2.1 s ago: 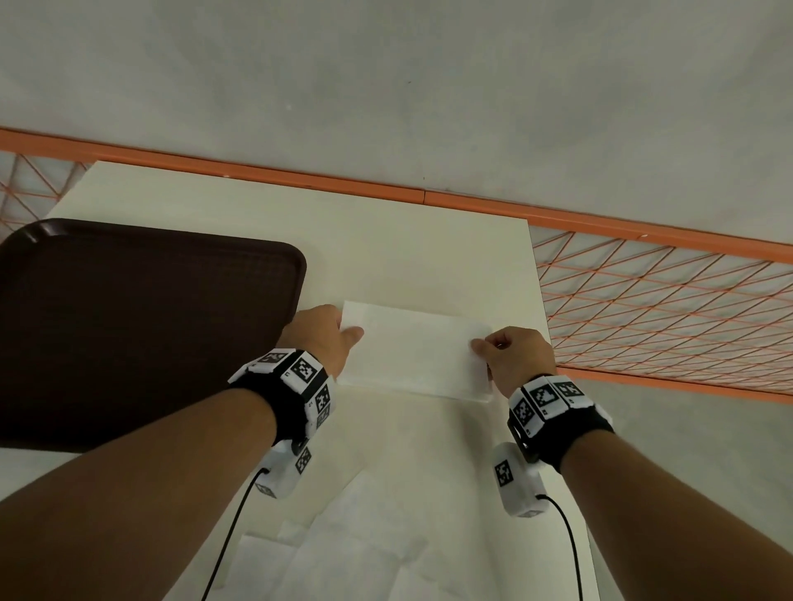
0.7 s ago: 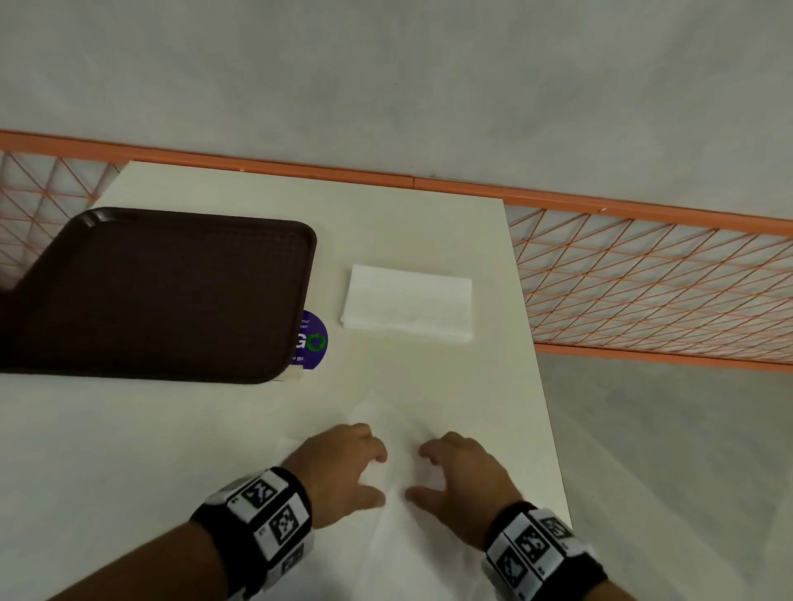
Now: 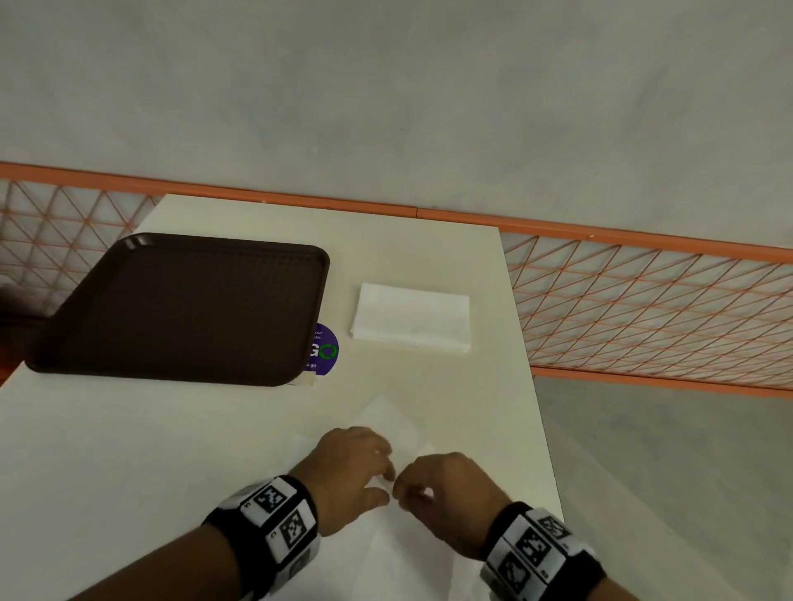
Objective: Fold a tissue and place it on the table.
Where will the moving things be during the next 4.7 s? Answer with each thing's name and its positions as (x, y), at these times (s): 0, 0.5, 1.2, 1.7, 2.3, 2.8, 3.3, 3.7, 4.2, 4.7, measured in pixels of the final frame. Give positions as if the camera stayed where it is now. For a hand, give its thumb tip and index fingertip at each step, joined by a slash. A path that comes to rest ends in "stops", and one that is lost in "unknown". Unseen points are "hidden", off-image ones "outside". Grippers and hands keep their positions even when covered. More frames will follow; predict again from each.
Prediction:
white paper tissue: (394, 508) (380, 476) (371, 447) (385, 431) (387, 425) (392, 429) (396, 421) (404, 391) (389, 414) (390, 468)
left hand: (397, 488)/(401, 463) (359, 401)/(327, 427) (318, 391)/(330, 391) (317, 384)/(313, 348) (313, 389)/(309, 357) (315, 382)/(336, 370) (345, 396)/(347, 380) (350, 383)/(352, 379) (366, 372)/(371, 370) (342, 414)/(342, 412)
right hand: (402, 491)/(389, 493) (426, 491)/(427, 496) (428, 427)/(423, 432) (449, 400)/(454, 392) (444, 405)/(453, 394) (449, 403)/(443, 394) (442, 408)/(444, 391) (444, 409)/(452, 398) (420, 416)/(415, 428) (429, 432)/(433, 440)

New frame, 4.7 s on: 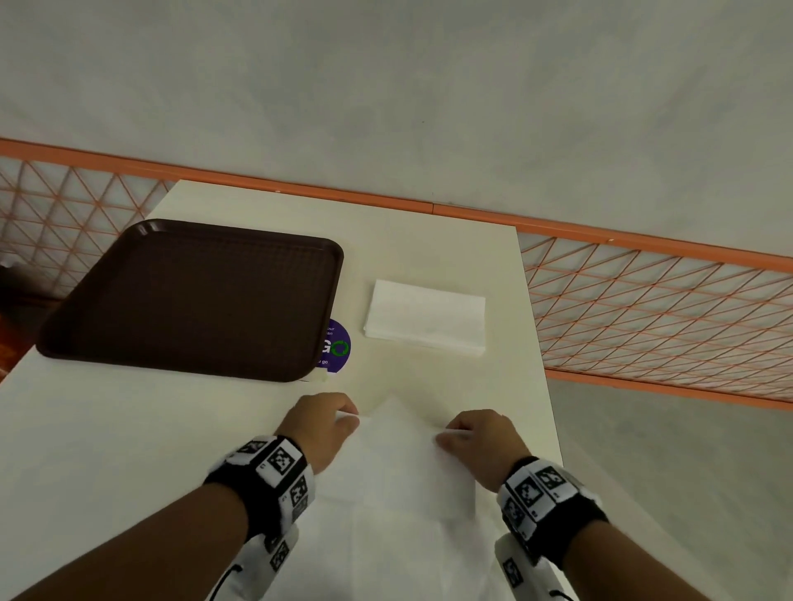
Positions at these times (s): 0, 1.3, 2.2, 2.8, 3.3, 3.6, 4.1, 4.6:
white paper tissue: (399, 468) (405, 464) (419, 380) (432, 309) (429, 316) stops
left hand: (354, 415)/(354, 411) (374, 445)/(373, 422) (380, 368)/(382, 373) (386, 293)/(373, 307) (386, 294)/(364, 300) (387, 293)/(366, 307) (388, 360)/(367, 365) (377, 506)/(368, 460)
right hand: (442, 437)/(446, 445) (444, 454)/(443, 448) (467, 379)/(468, 375) (475, 310)/(480, 319) (476, 309)/(488, 315) (475, 311)/(485, 332) (449, 386)/(454, 383) (392, 509)/(412, 454)

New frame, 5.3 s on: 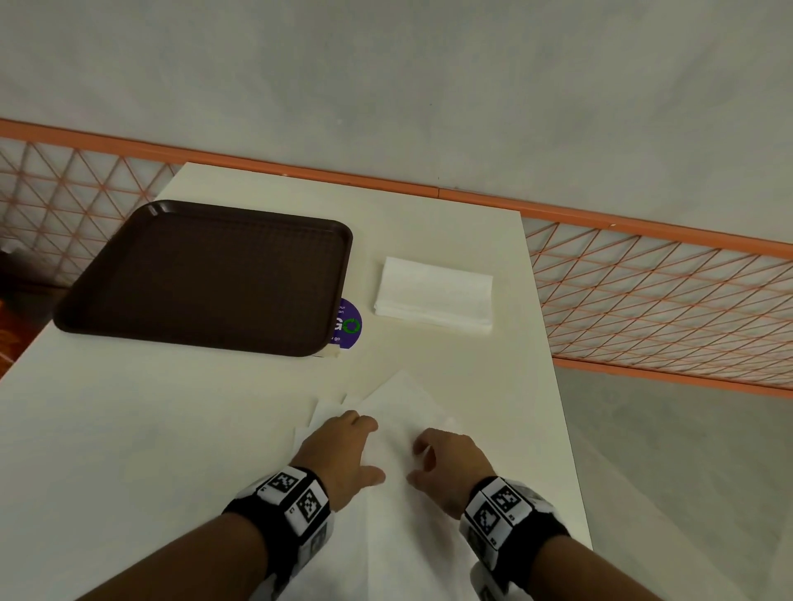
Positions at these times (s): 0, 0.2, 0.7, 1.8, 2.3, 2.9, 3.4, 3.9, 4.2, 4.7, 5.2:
white paper tissue: (390, 496) (390, 496) (396, 489) (397, 386) (397, 388) (397, 448) (391, 430) (391, 431) (390, 433) (401, 430) (410, 439)
left hand: (389, 465)/(378, 414) (385, 467)/(372, 413) (389, 438)/(381, 436) (348, 380)/(349, 350) (340, 352)/(342, 347) (359, 395)/(348, 402) (334, 393)/(336, 382) (365, 413)/(366, 387) (386, 428)/(389, 393) (375, 421)/(373, 387) (380, 411)/(384, 397)
right hand: (412, 474)/(414, 451) (408, 475)/(412, 440) (410, 464)/(432, 401) (431, 402)/(433, 381) (436, 380)/(439, 383) (442, 407)/(442, 420) (442, 400)/(447, 384) (421, 419)/(420, 396) (405, 439)/(402, 409) (428, 417)/(427, 393) (435, 422)/(439, 403)

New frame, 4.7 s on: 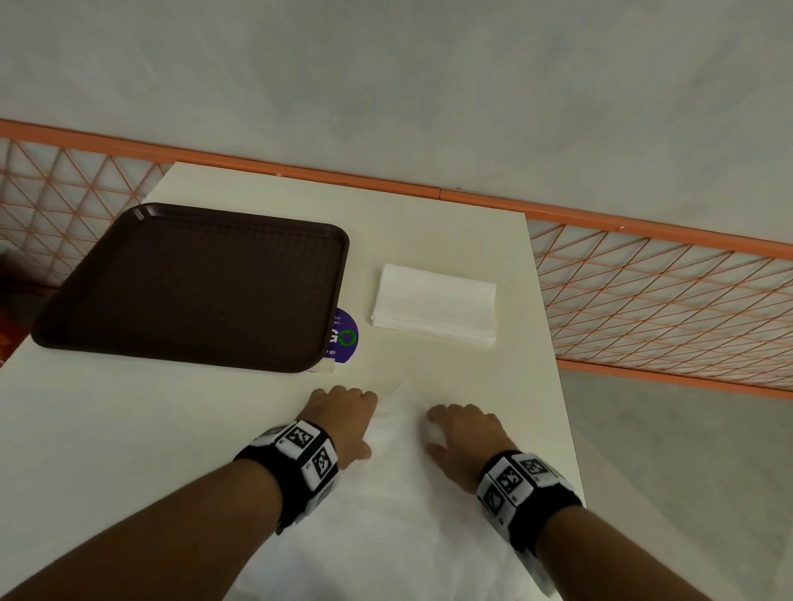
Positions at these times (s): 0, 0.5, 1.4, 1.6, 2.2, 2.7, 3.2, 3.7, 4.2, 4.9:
white paper tissue: (399, 449) (410, 460) (429, 386) (436, 379) (445, 300) (435, 301) stops
white paper tissue: hidden hidden hidden hidden (370, 484) (370, 484) (370, 484) (370, 484) (370, 484) (381, 503)
left hand: (371, 443)/(370, 405) (377, 434)/(381, 417) (378, 387)/(380, 385) (381, 342)/(376, 354) (393, 271)/(386, 282) (388, 267)/(382, 272) (385, 270)/(377, 277) (427, 298)/(415, 290) (420, 359)/(411, 351) (383, 445)/(379, 442)
right hand: (427, 439)/(427, 412) (435, 444)/(439, 422) (459, 375)/(470, 376) (478, 358)/(479, 356) (492, 295)/(504, 311) (481, 291)/(494, 303) (482, 292)/(494, 297) (454, 303)/(466, 298) (426, 379)/(428, 378) (407, 473)/(414, 443)

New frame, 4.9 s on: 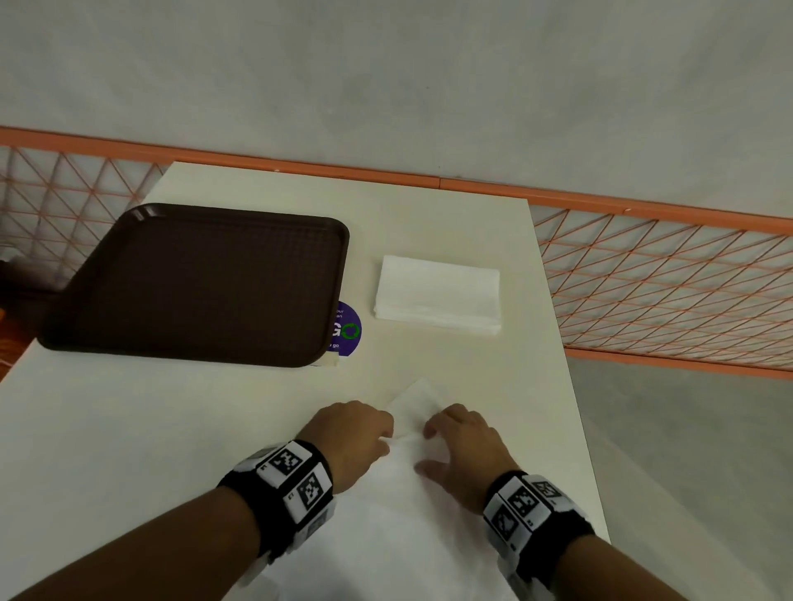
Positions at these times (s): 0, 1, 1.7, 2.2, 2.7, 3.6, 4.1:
white paper tissue: (390, 496) (374, 481) (385, 447) (392, 439) (394, 436) (395, 395) (404, 386)
left hand: (389, 436)/(385, 434) (365, 424)/(372, 400) (343, 393)/(353, 396) (328, 375)/(336, 384) (312, 376)/(314, 369) (327, 367)/(329, 354) (347, 346)/(350, 342)
right hand: (414, 463)/(421, 433) (413, 467)/(410, 447) (438, 403)/(432, 400) (449, 407)/(439, 425) (463, 386)/(473, 376) (460, 399)/(467, 385) (480, 380)/(482, 379)

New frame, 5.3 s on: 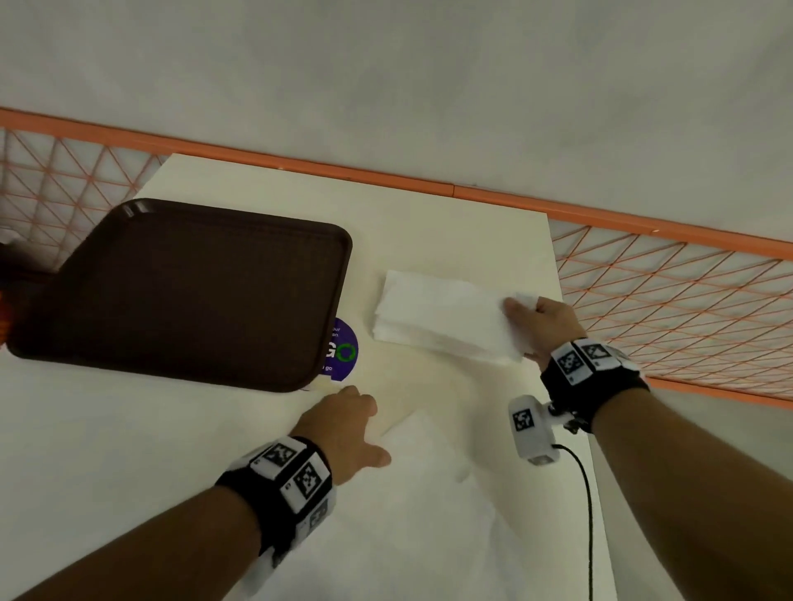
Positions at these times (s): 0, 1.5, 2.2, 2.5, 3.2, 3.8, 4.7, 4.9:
white paper tissue: (390, 520) (412, 392) (397, 460) (401, 469) (398, 472) (404, 478) (428, 437) (422, 432)
left hand: (392, 454)/(375, 408) (344, 338)/(365, 347) (322, 460)/(329, 431) (315, 468)/(321, 460) (359, 479)/(362, 454) (381, 495)/(365, 452) (367, 434)/(371, 424) (376, 403)/(362, 413)
right hand: (504, 301)/(503, 312) (492, 429)/(484, 434) (448, 495)/(453, 468) (461, 510)/(460, 517) (431, 488)/(430, 459) (441, 497)/(445, 476) (487, 430)/(486, 428) (486, 422)/(490, 442)

